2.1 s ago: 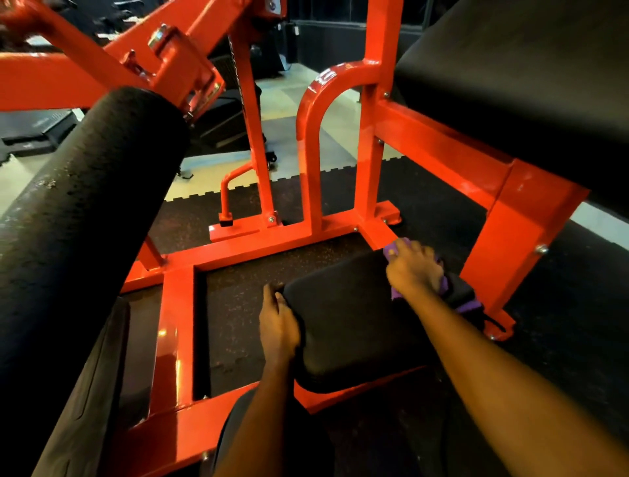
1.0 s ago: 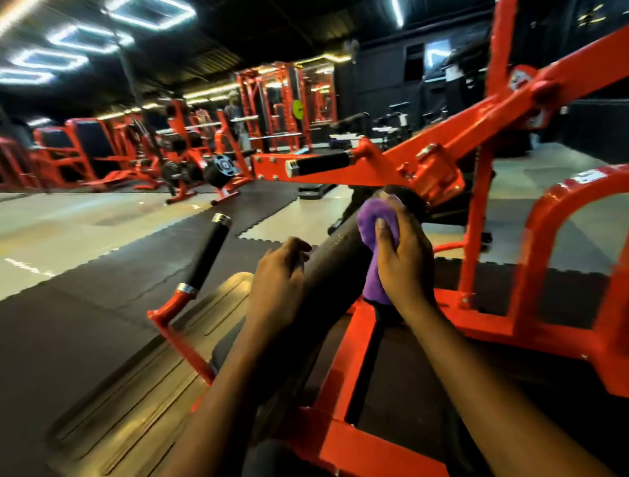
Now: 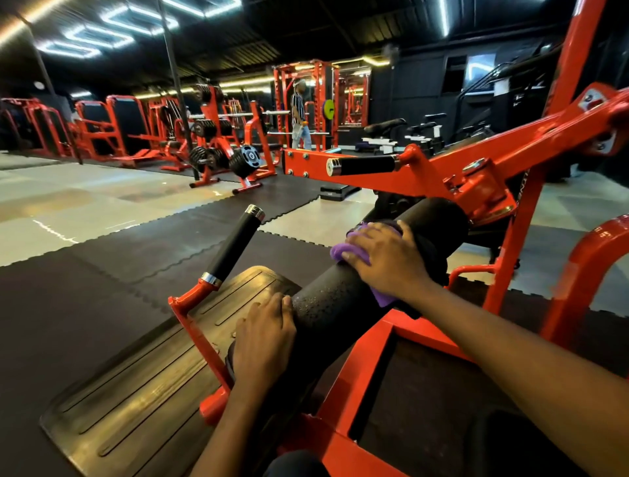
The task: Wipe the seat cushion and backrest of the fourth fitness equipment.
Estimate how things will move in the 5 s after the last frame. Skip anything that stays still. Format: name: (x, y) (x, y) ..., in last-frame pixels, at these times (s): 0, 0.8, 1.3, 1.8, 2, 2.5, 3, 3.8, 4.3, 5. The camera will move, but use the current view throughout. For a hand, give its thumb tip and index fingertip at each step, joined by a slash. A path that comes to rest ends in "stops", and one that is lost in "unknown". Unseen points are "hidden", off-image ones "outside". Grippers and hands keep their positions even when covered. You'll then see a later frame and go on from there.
purple and black cloth: (374, 261) (392, 234) (415, 215) (401, 224) (392, 237) (362, 268) (356, 277) (295, 330) (361, 267) (401, 223)
left hand: (287, 299)/(293, 309) (288, 300)/(293, 309) (286, 302)/(292, 310) (282, 307)/(287, 296) (277, 309)/(284, 297) (269, 318)/(274, 302) (262, 331)/(261, 317) (222, 387)/(211, 352) (237, 367)/(234, 349) (266, 305)/(269, 312)
right hand: (350, 244)/(356, 235) (376, 220)/(382, 214) (401, 203)/(410, 198) (378, 217)/(386, 217) (371, 222)/(378, 219) (325, 262)/(332, 253) (303, 280)/(311, 269) (233, 338)/(246, 317) (345, 257)/(351, 245) (393, 218)/(396, 206)

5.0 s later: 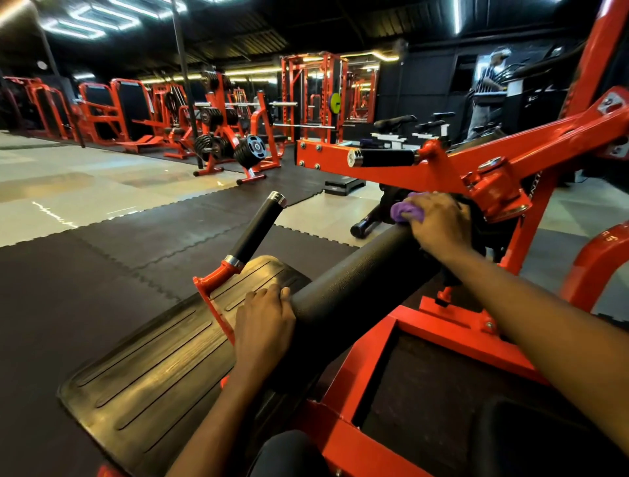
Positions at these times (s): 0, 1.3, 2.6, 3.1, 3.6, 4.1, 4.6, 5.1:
purple and black cloth: (418, 216) (332, 315) (432, 228) (441, 211) (383, 279) (304, 344) (302, 359) (300, 316)
left hand: (287, 290)/(287, 297) (265, 357)/(256, 335) (371, 275)/(358, 267) (365, 278)/(360, 261) (287, 298)/(302, 271) (215, 376)/(217, 340) (275, 301)/(277, 296) (312, 307)/(282, 296)
right hand: (410, 212)/(413, 200) (281, 327)/(279, 299) (394, 231)/(392, 221) (427, 211)/(427, 201) (346, 273)/(348, 259) (251, 342)/(256, 324) (325, 284)/(319, 287) (365, 269)/(362, 255)

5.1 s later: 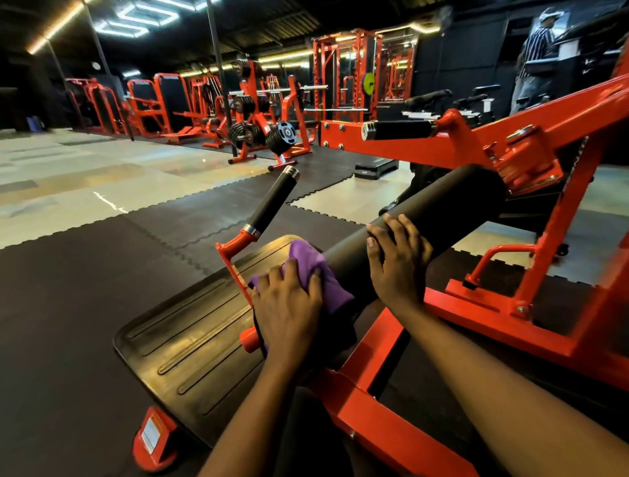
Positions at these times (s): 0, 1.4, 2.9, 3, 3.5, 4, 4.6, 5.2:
purple and black cloth: (310, 280) (319, 280) (385, 233) (367, 248) (431, 205) (402, 235) (436, 211) (441, 231)
left hand: (320, 271)/(294, 263) (310, 273)/(298, 252) (379, 225)/(374, 219) (365, 235)/(360, 227) (431, 200)/(434, 183) (415, 245)/(414, 213) (343, 245)/(345, 236) (344, 249)/(347, 237)
right hand: (374, 239)/(373, 226) (390, 259)/(390, 240) (443, 235)/(468, 225) (450, 228)/(473, 221) (445, 230)/(461, 225) (463, 248)/(466, 234) (418, 205)/(461, 194) (429, 225)/(466, 231)

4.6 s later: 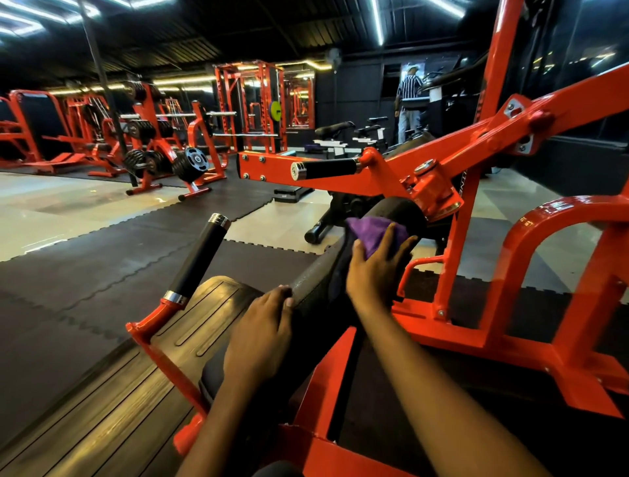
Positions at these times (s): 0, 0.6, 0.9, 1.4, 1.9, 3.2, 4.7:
purple and black cloth: (374, 246) (381, 265) (421, 231) (346, 253) (386, 203) (342, 240) (275, 318)
left hand: (291, 299)/(290, 286) (291, 301)/(291, 286) (291, 302)/(291, 287) (304, 321)/(297, 295) (304, 318)/(294, 291) (257, 374)/(226, 347) (239, 392)/(201, 362)
right hand: (356, 242)/(393, 228) (370, 262)/(401, 261) (417, 222)/(426, 231) (334, 262)/(350, 233) (377, 203)/(389, 198) (339, 241)/(346, 229) (250, 326)/(256, 295)

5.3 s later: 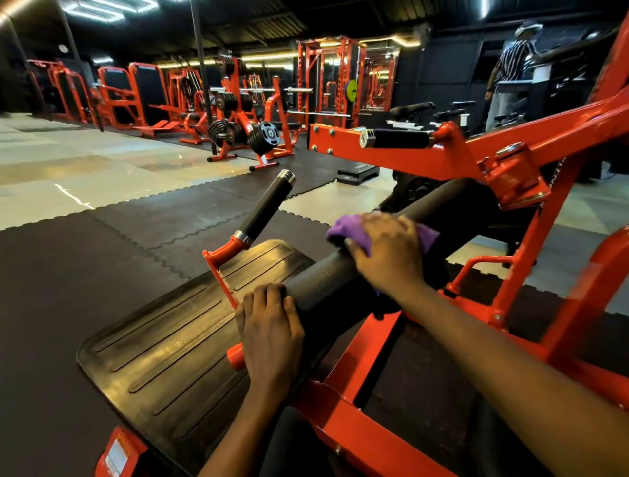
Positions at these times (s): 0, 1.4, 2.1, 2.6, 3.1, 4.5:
purple and black cloth: (378, 241) (443, 185) (344, 264) (293, 295) (337, 268) (337, 258)
left hand: (293, 299)/(287, 289) (364, 292)/(356, 268) (245, 350)/(236, 327) (269, 349)/(254, 334) (273, 349)/(253, 333) (279, 359)/(243, 320)
right hand: (353, 242)/(362, 222) (426, 183)/(432, 182) (304, 263)/(314, 253) (264, 301)/(266, 283) (305, 271)/(316, 261) (307, 254)/(319, 243)

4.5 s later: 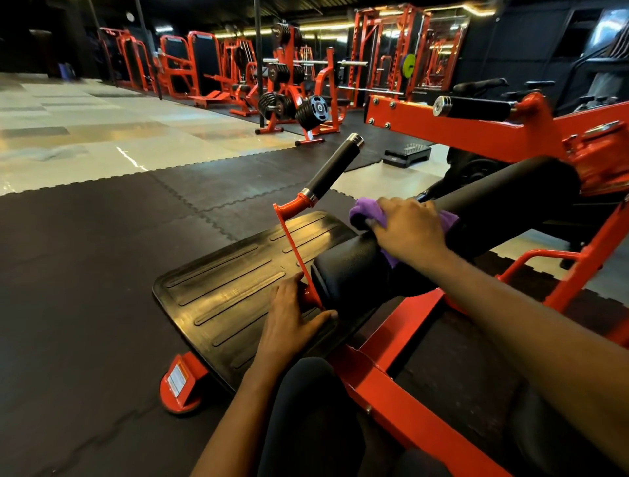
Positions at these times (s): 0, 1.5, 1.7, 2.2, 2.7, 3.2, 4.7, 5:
purple and black cloth: (398, 224) (417, 224) (463, 196) (484, 176) (519, 161) (535, 153) (359, 270) (364, 259)
left hand: (334, 310)/(302, 272) (371, 259)/(360, 245) (387, 250)/(379, 238) (411, 239)/(400, 227) (421, 270)/(411, 245) (417, 276)/(417, 257) (339, 229)/(340, 208) (348, 210)/(331, 197)
right hand: (369, 217)/(381, 208) (397, 226)/(399, 208) (465, 191)/(465, 179) (477, 177)/(478, 172) (501, 158)/(507, 150) (527, 155)/(533, 148) (377, 218)/(370, 209) (418, 208)/(390, 212)

